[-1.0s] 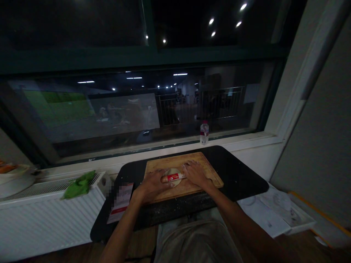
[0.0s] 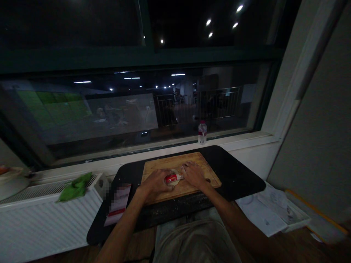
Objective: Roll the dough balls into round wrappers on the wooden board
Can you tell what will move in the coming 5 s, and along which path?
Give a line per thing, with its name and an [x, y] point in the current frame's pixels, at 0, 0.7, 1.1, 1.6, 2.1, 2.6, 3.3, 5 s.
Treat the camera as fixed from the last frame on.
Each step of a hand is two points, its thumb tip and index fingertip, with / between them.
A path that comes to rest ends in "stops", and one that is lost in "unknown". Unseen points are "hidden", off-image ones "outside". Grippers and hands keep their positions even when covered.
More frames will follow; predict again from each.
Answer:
wooden rolling pin with red and white label: [172, 178] [171, 178] [172, 180] [173, 181] [176, 184] [174, 179] [174, 174] [172, 171]
left hand: [172, 186]/[175, 174] [171, 184]/[174, 172] [169, 186]/[174, 174] [164, 182]/[169, 173] [165, 179]/[166, 171] [164, 171]/[165, 165] [166, 167]/[167, 165] [161, 169]/[161, 165]
right hand: [182, 166]/[182, 168] [182, 168]/[182, 169] [182, 170]/[182, 170] [182, 171]/[181, 169] [185, 180]/[182, 173] [183, 171]/[182, 167] [180, 161]/[179, 161] unknown

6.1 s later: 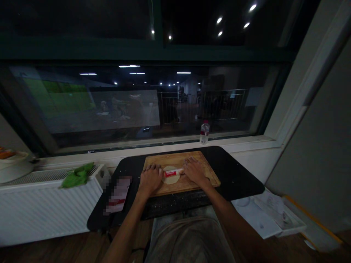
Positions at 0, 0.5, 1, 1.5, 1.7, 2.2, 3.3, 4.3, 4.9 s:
wooden rolling pin with red and white label: [173, 173] [175, 175] [175, 178] [175, 180] [175, 180] [176, 182] [173, 171] [174, 172] [178, 175]
left hand: [160, 170]/[159, 170] [160, 173]/[161, 170] [161, 176]/[163, 172] [162, 178]/[163, 175] [162, 179]/[163, 175] [162, 179]/[164, 173] [163, 166]/[162, 164] [164, 171]/[163, 169] [169, 179]/[168, 173]
right hand: [184, 163]/[183, 162] [187, 166]/[185, 165] [189, 171]/[186, 165] [189, 174]/[186, 167] [190, 176]/[186, 168] [190, 177]/[186, 170] [184, 160]/[184, 163] [181, 160]/[179, 159] [185, 164]/[183, 162]

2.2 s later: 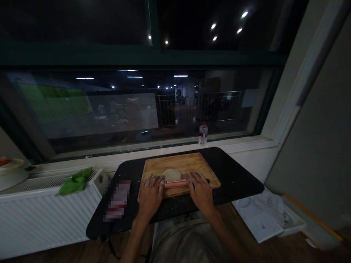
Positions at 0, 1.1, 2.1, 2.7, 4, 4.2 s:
wooden rolling pin with red and white label: [176, 184] [173, 173] [173, 174] [178, 178] [178, 176] [175, 174]
left hand: [161, 182]/[164, 176] [162, 168]/[162, 167] [164, 173]/[163, 172] [169, 181]/[167, 175] [168, 179]/[167, 172] [166, 176]/[165, 170]
right hand: [190, 178]/[186, 172] [184, 162]/[184, 165] [181, 162]/[178, 161] [185, 166]/[182, 164] [185, 165]/[183, 163] [183, 163]/[182, 161]

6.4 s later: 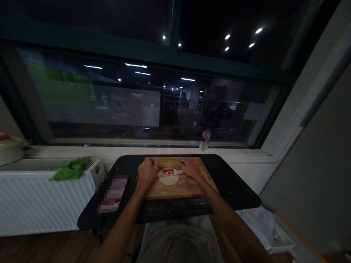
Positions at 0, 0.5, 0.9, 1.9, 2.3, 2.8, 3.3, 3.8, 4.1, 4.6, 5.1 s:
right hand: [181, 163]/[179, 164] [181, 163]/[178, 164] [181, 163]/[180, 164] [182, 171]/[181, 171] [182, 174]/[181, 172] [183, 166]/[180, 162] [184, 173]/[182, 171] [183, 171]/[182, 171] [182, 166]/[181, 166] [183, 168]/[182, 170] [182, 173]/[182, 172]

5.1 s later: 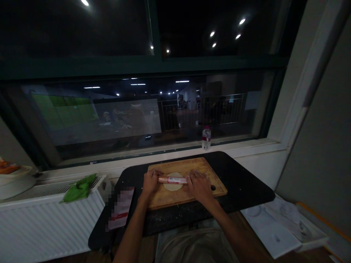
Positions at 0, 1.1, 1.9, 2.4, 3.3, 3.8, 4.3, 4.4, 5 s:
left hand: [156, 171]/[162, 174] [156, 172]/[162, 173] [156, 172]/[162, 173] [156, 172]/[162, 173] [161, 170]/[161, 166] [162, 177]/[164, 173] [165, 185]/[162, 179] [165, 185]/[162, 179] [161, 174]/[160, 172]
right hand: [188, 176]/[188, 174] [188, 177]/[188, 174] [188, 175]/[188, 174] [188, 186]/[188, 177] [184, 169]/[183, 163] [183, 169]/[184, 162] [182, 168]/[184, 170] stops

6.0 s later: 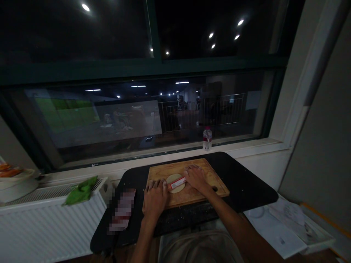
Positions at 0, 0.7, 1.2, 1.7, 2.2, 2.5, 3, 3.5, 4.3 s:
left hand: [164, 184]/[164, 182] [162, 176]/[162, 172] [162, 179]/[162, 173] [164, 185]/[163, 180] [161, 178]/[162, 174] [161, 180]/[163, 174] [161, 185]/[163, 182] [162, 178]/[164, 172] [163, 176]/[163, 172]
right hand: [186, 171]/[186, 172] [185, 170]/[187, 172] [184, 171]/[186, 172] [184, 171]/[185, 173] [184, 171]/[185, 172] [184, 172]/[186, 173] [188, 181]/[188, 174] [186, 174]/[186, 172] [185, 170]/[185, 170]

